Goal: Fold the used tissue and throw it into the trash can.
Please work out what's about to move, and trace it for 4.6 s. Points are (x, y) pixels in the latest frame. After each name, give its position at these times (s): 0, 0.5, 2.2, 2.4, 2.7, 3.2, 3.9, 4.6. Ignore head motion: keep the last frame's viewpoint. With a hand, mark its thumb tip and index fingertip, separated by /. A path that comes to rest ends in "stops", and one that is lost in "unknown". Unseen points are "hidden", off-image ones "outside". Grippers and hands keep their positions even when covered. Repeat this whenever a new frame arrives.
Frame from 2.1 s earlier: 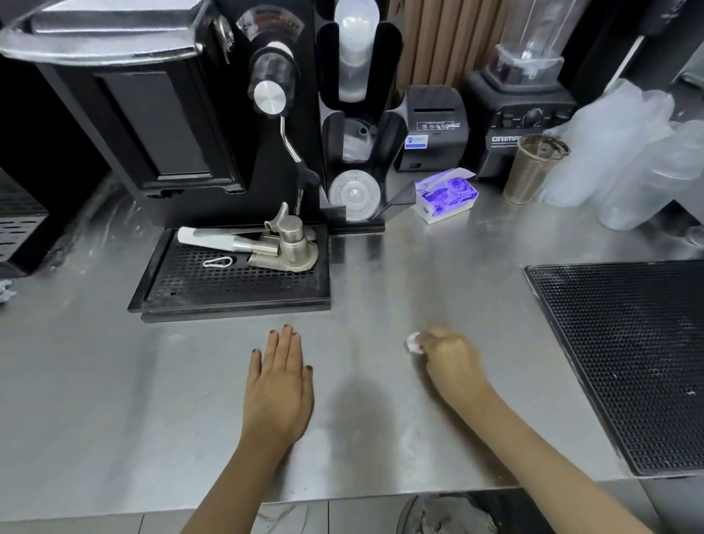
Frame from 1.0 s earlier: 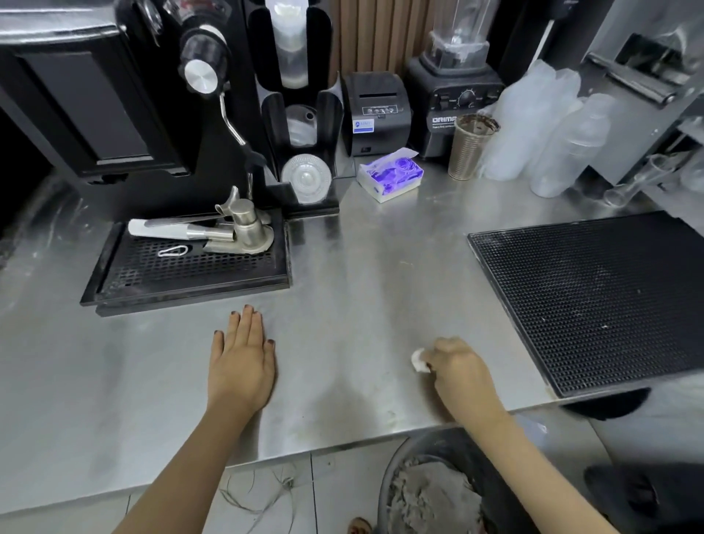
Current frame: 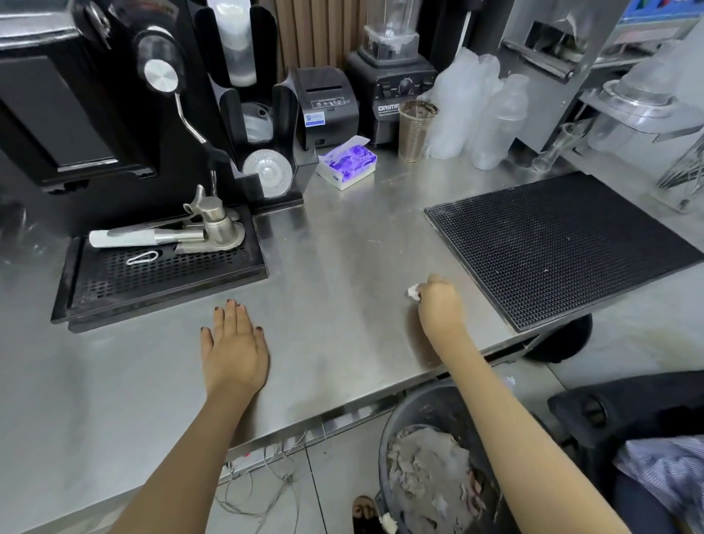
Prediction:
crumpled white tissue: (414, 292) (396, 293) (453, 317) (438, 320) (414, 325) (411, 297) (393, 348) (425, 266)
left hand: (253, 326)/(235, 301) (253, 325)/(235, 300) (341, 282)/(330, 260) stops
right hand: (429, 295)/(420, 300) (410, 298)/(399, 305) (470, 328)/(461, 328) (415, 399)/(406, 379) (425, 372)/(421, 356) (429, 293)/(424, 296) (420, 383)/(410, 372) (441, 268)/(438, 274)

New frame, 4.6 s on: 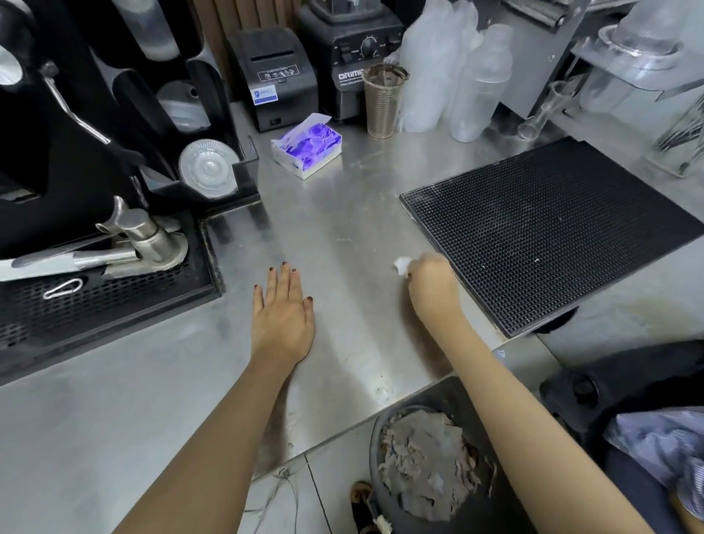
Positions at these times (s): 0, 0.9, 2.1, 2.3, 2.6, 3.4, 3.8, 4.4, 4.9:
crumpled white tissue: (401, 265) (380, 215) (382, 210) (398, 244) (381, 211) (397, 298) (419, 328) (379, 365) (381, 365)
left hand: (304, 294)/(291, 265) (307, 293)/(293, 264) (302, 293)/(290, 261) (303, 294)/(291, 262) (304, 294)/(291, 262) (302, 293)/(289, 264) (302, 293)/(291, 265) (309, 393)/(302, 346) (308, 397)/(305, 343)
right hand: (419, 268)/(416, 273) (391, 213)/(396, 214) (401, 213)/(392, 214) (424, 260)/(411, 264) (391, 207)/(386, 217) (420, 302)/(405, 317) (451, 387)/(434, 364) (398, 376)/(393, 364) (378, 375)/(380, 379)

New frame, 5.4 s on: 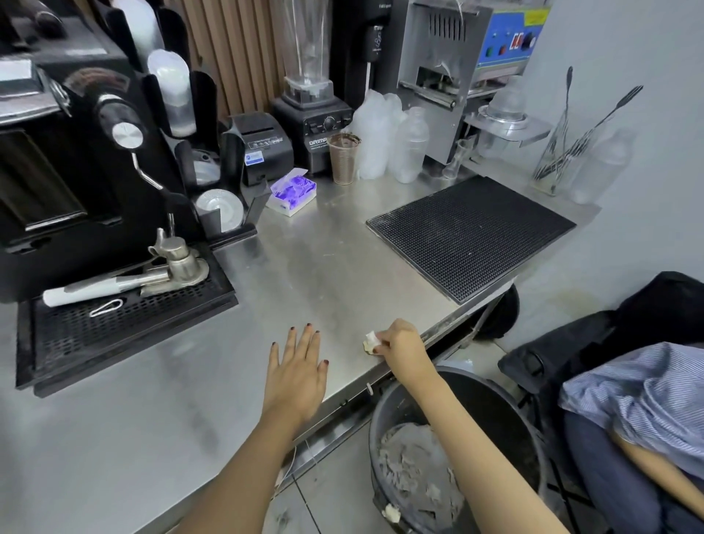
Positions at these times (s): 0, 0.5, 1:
crumpled white tissue: (371, 342) (362, 356) (362, 356)
right hand: (379, 343)/(380, 345) (370, 354)/(374, 362) (382, 358)/(379, 360)

